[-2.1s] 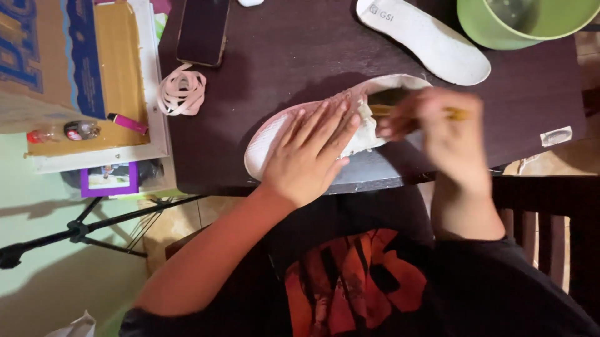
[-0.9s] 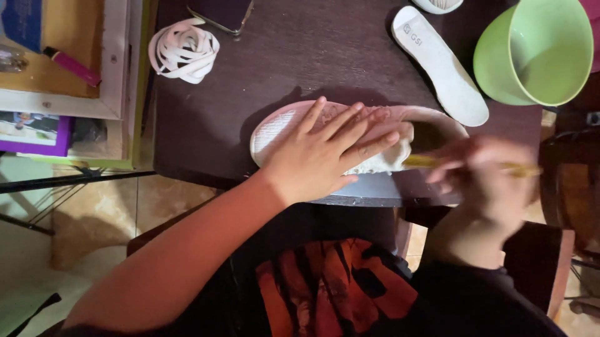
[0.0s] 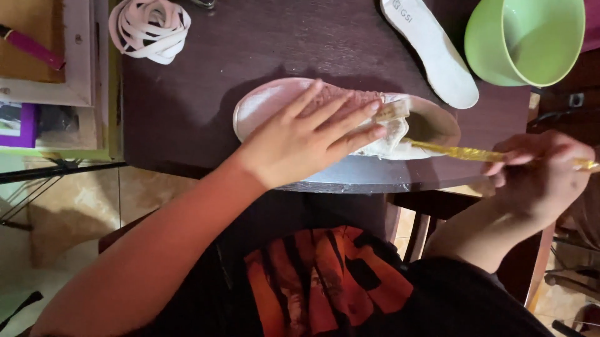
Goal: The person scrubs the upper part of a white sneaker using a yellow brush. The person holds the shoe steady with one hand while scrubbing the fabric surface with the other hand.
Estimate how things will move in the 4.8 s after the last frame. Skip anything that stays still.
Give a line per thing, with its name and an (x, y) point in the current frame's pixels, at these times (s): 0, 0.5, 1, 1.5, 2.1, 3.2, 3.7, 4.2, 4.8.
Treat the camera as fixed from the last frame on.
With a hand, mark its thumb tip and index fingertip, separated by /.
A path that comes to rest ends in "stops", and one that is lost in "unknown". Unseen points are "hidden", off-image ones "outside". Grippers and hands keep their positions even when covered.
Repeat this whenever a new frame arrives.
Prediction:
white sneaker: (345, 120) (345, 102) (343, 105) (347, 103) (348, 114) (358, 125) (360, 123) (355, 130) (356, 116)
yellow toothbrush: (487, 155) (480, 122) (488, 139) (473, 208) (485, 177) (466, 166) (479, 174) (497, 182) (484, 159)
left hand: (338, 133)/(383, 124) (325, 120)/(381, 137) (318, 116)/(383, 135) (319, 115)/(383, 130) (363, 129)/(387, 136) (350, 167)/(345, 107) (358, 158)/(363, 112) (348, 181)/(340, 166) (331, 163)/(341, 165)
right hand: (557, 148)/(511, 162) (531, 112)/(483, 129) (523, 145)/(514, 147) (463, 255)/(464, 225) (497, 199)/(488, 187) (467, 177)/(445, 175) (492, 163)/(480, 171) (510, 175)/(535, 168) (508, 163)/(495, 166)

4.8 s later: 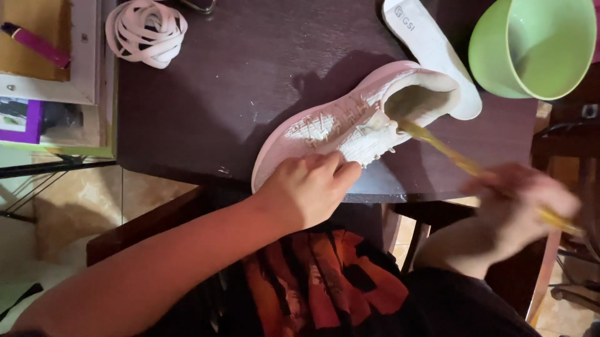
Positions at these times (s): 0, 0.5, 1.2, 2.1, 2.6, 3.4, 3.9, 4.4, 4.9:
white sneaker: (354, 126) (355, 126) (363, 124) (363, 126) (368, 126) (356, 106) (335, 94) (335, 92) (341, 93)
yellow toothbrush: (486, 176) (470, 170) (515, 169) (448, 174) (491, 170) (540, 176) (526, 182) (522, 172) (512, 119)
left hand: (328, 173)/(337, 176) (323, 167)/(333, 181) (332, 165)/(337, 181) (350, 170)/(338, 181) (355, 175)/(342, 179) (318, 126)/(351, 120) (330, 122)/(347, 95) (330, 104)/(352, 93) (321, 114)/(344, 107)
right hand: (510, 182)/(497, 184) (512, 173)/(489, 182) (563, 171)/(510, 166) (501, 171)/(485, 171) (525, 192)/(485, 179) (593, 204)/(560, 191) (532, 175)/(550, 170) (539, 177)/(540, 179) (554, 112)/(534, 125)

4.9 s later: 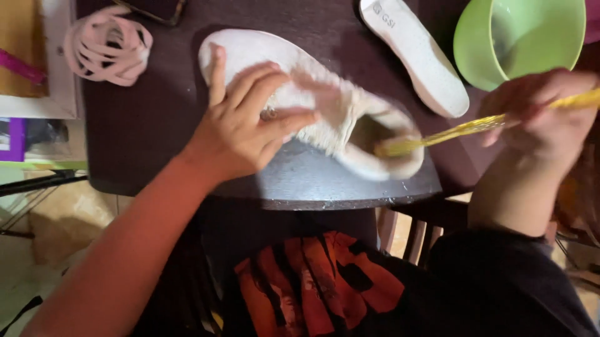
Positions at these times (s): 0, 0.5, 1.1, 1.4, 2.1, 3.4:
white sneaker: (311, 103) (317, 94) (316, 98) (315, 95) (344, 79) (360, 100)
yellow toothbrush: (489, 123) (444, 120) (446, 113) (432, 112) (463, 111) (473, 132)
left hand: (293, 126)/(315, 117) (276, 96)/(305, 87) (287, 127)/(303, 102) (360, 227)/(317, 124) (350, 192)/(353, 171) (343, 206)/(330, 142)
right hand: (530, 115)/(512, 128) (480, 83)/(473, 105) (442, 100)/(471, 96) (467, 88)/(444, 110) (493, 108)/(468, 107) (549, 115)/(521, 103)

